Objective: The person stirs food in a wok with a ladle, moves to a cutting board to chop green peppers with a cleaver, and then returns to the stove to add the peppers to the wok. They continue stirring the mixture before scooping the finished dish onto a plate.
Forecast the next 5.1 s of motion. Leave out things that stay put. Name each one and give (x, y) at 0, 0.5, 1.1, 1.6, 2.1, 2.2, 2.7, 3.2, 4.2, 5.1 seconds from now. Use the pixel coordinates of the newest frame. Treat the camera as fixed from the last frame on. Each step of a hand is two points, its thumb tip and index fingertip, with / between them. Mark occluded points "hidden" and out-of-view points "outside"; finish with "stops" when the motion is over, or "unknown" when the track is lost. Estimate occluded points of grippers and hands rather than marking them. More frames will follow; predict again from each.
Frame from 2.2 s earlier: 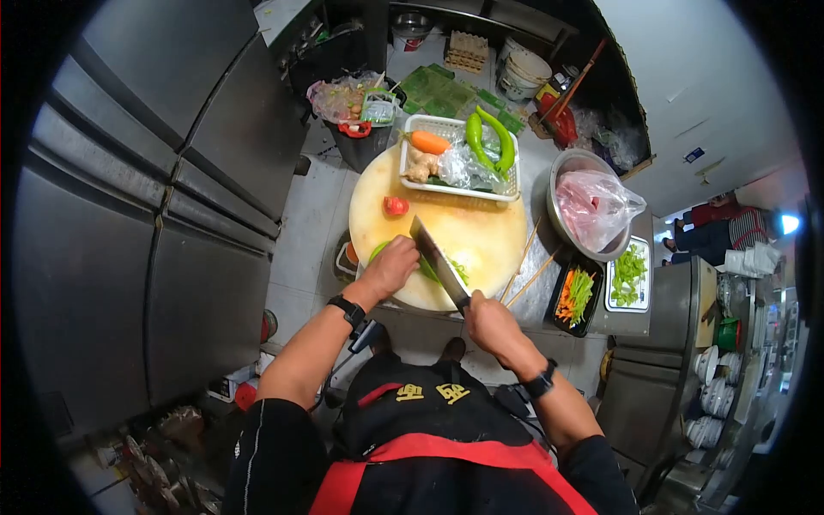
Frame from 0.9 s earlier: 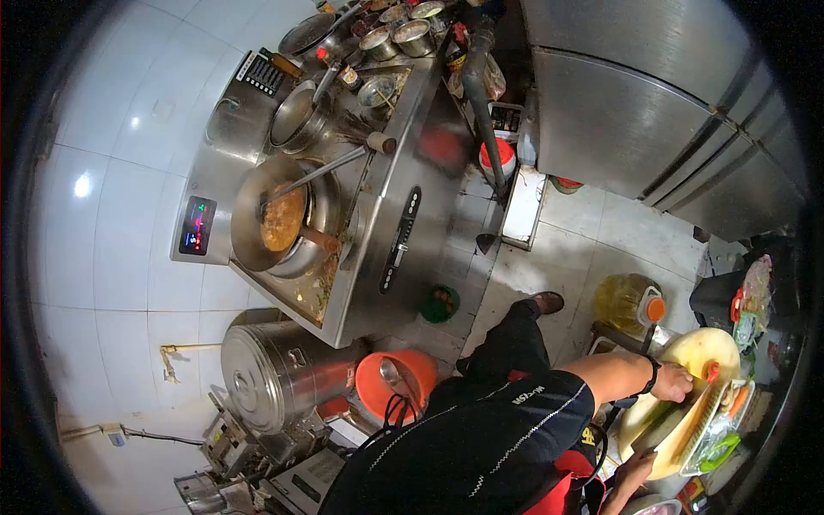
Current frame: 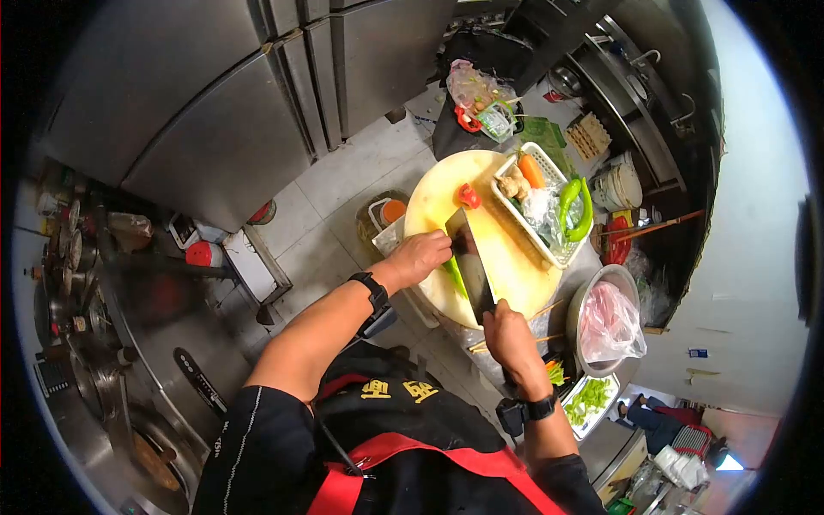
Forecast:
steel cleaver: (470, 264) (467, 265) (474, 274) (469, 273) (470, 271) (462, 270) (459, 268) (457, 267) (462, 271) (497, 335)
green pepper, sliced into strips: (453, 270) (453, 276) (485, 267) (482, 268) (484, 268) (483, 267) (481, 268) (485, 268) stops
left hand: (440, 262)/(441, 259) (435, 264)/(442, 261) (451, 267)/(452, 265) (443, 270)/(442, 269) (443, 267)/(445, 265) (442, 271)/(444, 267) (438, 254)/(436, 252) (433, 256)/(437, 254) (439, 266)/(444, 265) (476, 310)/(492, 282)
right hand: (489, 315)/(495, 318) (485, 312)/(495, 316) (491, 330)/(495, 331) (479, 330)/(482, 332) (478, 327)/(484, 330) (468, 327)/(475, 331) (473, 322)/(479, 322) (461, 319)/(471, 325) (466, 330)/(473, 334) (524, 370)/(530, 365)

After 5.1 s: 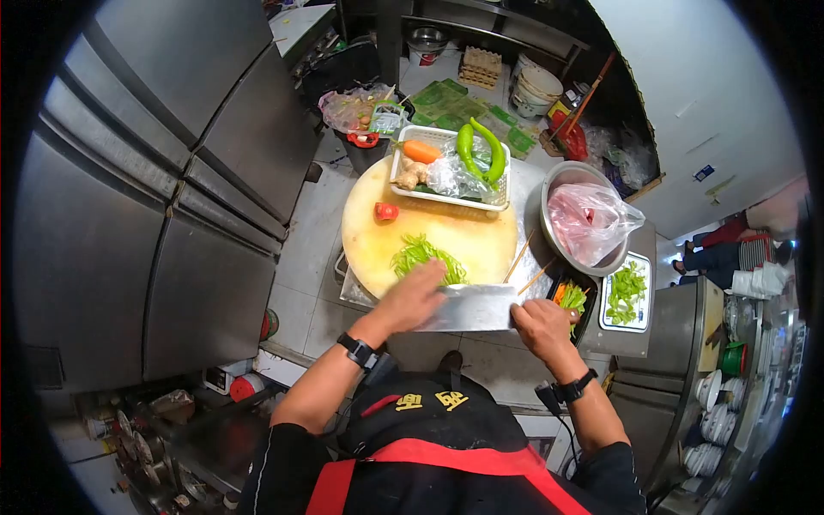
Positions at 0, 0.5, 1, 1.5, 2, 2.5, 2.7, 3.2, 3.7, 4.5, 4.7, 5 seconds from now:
steel cleaver: (474, 308) (493, 279) (486, 302) (585, 359) (598, 353) (606, 343) (592, 337) (519, 313) (521, 311) (505, 313) (504, 309) (494, 305)
green pepper, sliced into strips: (426, 260) (450, 259) (478, 270) (582, 310) (571, 305) stops
long curved green pepper: (496, 147) (496, 147) (496, 147) (496, 147) (496, 147) (496, 147) (496, 147) (496, 147) (492, 173) (434, 268) (426, 268) (424, 272)
left hand: (442, 301)/(441, 268) (473, 274)/(453, 239) (495, 285)/(500, 268) (588, 323)/(602, 309) (569, 352)/(582, 335) (569, 332)/(585, 324) (501, 176)/(497, 159) (476, 152)/(462, 128) (506, 164)/(511, 161) (444, 265)/(454, 247) (454, 295)/(462, 269) (455, 297)/(461, 272)
right hand: (519, 320)/(520, 314) (502, 314)/(504, 323) (478, 330)/(480, 337) (570, 392)/(567, 397) (583, 383)/(579, 388) (588, 375)/(584, 378) (580, 375)/(578, 379) (518, 358)/(515, 365) (521, 355)/(520, 365) (508, 352)/(508, 360) (510, 348)/(510, 356) (500, 341)/(499, 351)

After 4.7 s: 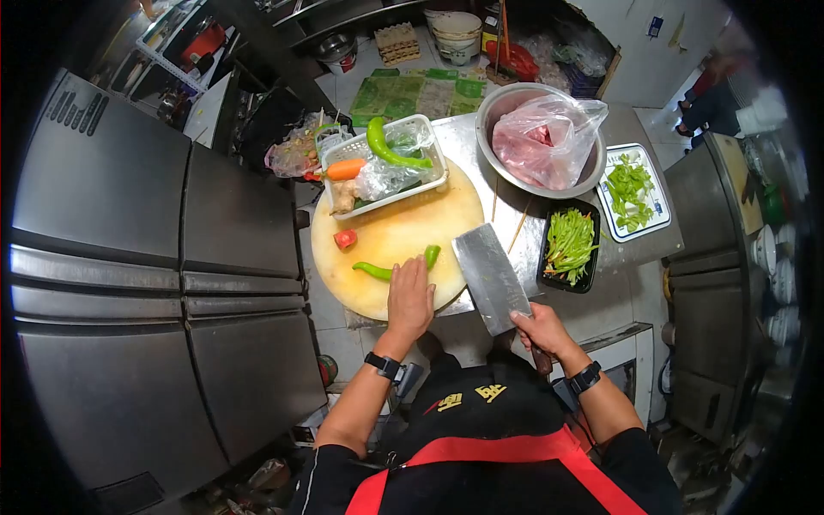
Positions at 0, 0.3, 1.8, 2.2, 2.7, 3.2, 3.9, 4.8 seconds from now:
steel cleaver: (491, 278) (479, 278) (411, 302) (487, 261) (441, 270) (421, 267) (412, 269) (408, 270)
long curved green pepper: (399, 273) (401, 276) (401, 284) (397, 271) (383, 263) (378, 261) (377, 262) (404, 264)
left hand: (432, 288)/(427, 261) (435, 289)/(429, 263) (400, 312)/(390, 281) (391, 288)/(394, 268) (390, 276)/(396, 259) (402, 276)/(400, 272) (398, 274)/(396, 268) (392, 274)/(391, 268)
right hand: (512, 314)/(517, 322) (499, 312)/(505, 321) (434, 327)/(444, 335) (512, 297)/(520, 304) (479, 307)/(492, 304) (470, 310)/(475, 308) (455, 307)/(460, 304) (441, 311)/(444, 304)

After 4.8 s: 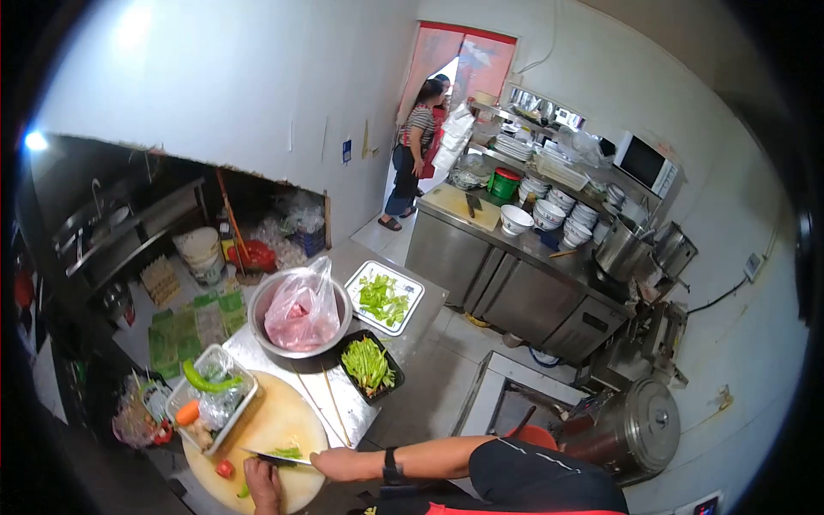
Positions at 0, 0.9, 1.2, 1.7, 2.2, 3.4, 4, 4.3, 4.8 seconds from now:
steel cleaver: (279, 458) (286, 464) (294, 468) hidden hidden (270, 473) (268, 477) (267, 481) (267, 490)

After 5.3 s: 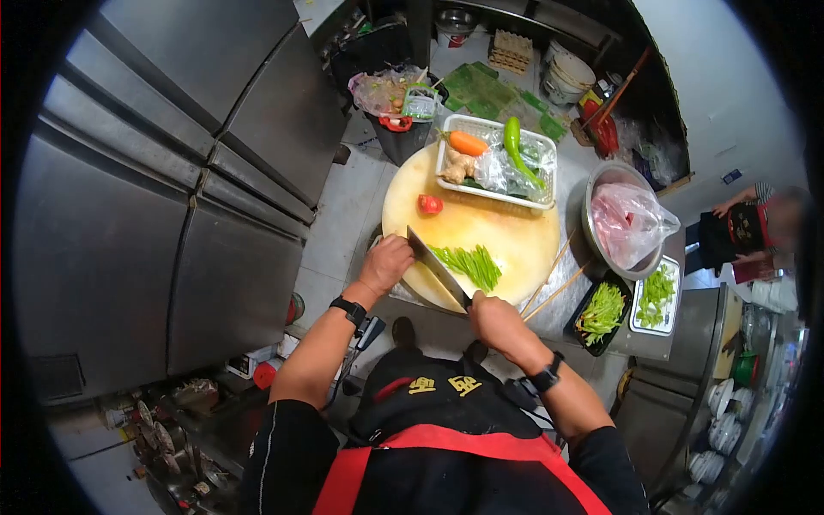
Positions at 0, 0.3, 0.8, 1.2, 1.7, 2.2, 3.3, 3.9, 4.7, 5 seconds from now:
steel cleaver: (438, 268) (433, 265) (524, 284) (515, 295) (631, 380) (519, 302) hidden hidden hidden hidden
long curved green pepper: (470, 265) (471, 265) (475, 262) (502, 260) (626, 310) (613, 330) hidden hidden hidden hidden
left hand: (411, 258)/(409, 256) (409, 259)/(410, 254) (417, 179)/(407, 160) (522, 268)/(514, 244) (621, 334)/(637, 321) (555, 258)/(564, 240) (439, 508)/(448, 510) outside outside outside
right hand: (472, 307)/(482, 307) (462, 310)/(475, 311) (563, 325)/(571, 324) (527, 320)/(527, 333) (614, 413)/(606, 418) (528, 324)/(531, 328) outside outside outside outside

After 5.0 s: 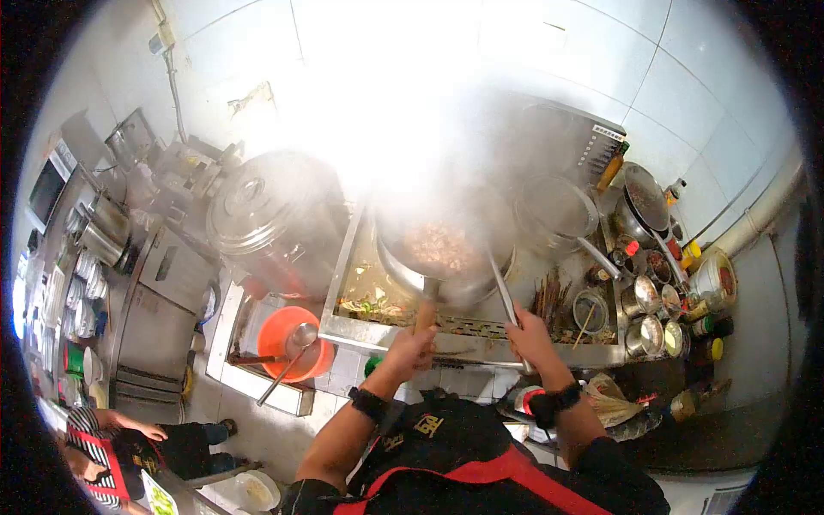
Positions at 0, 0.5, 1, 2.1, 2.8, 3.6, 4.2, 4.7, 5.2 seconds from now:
long-handled metal ladle: (500, 281) (475, 287) (496, 231) (491, 287) (486, 292) (489, 278) (502, 263) (500, 272) (506, 272)
left hand: (435, 328)/(429, 335) (429, 328)/(425, 337) (442, 328)/(439, 337) (433, 327)/(430, 339) (425, 324)/(424, 337) (436, 326)/(434, 338) (432, 328)/(430, 338) (427, 328)/(427, 341) (342, 455)/(339, 442)
right hand: (505, 326)/(510, 301) (519, 355)/(515, 329) (511, 298)/(519, 271) (530, 358)/(528, 330) (523, 375)/(527, 345) (522, 359)/(527, 328) (523, 348)/(532, 317) (515, 364)/(531, 338) (513, 354)/(519, 332)

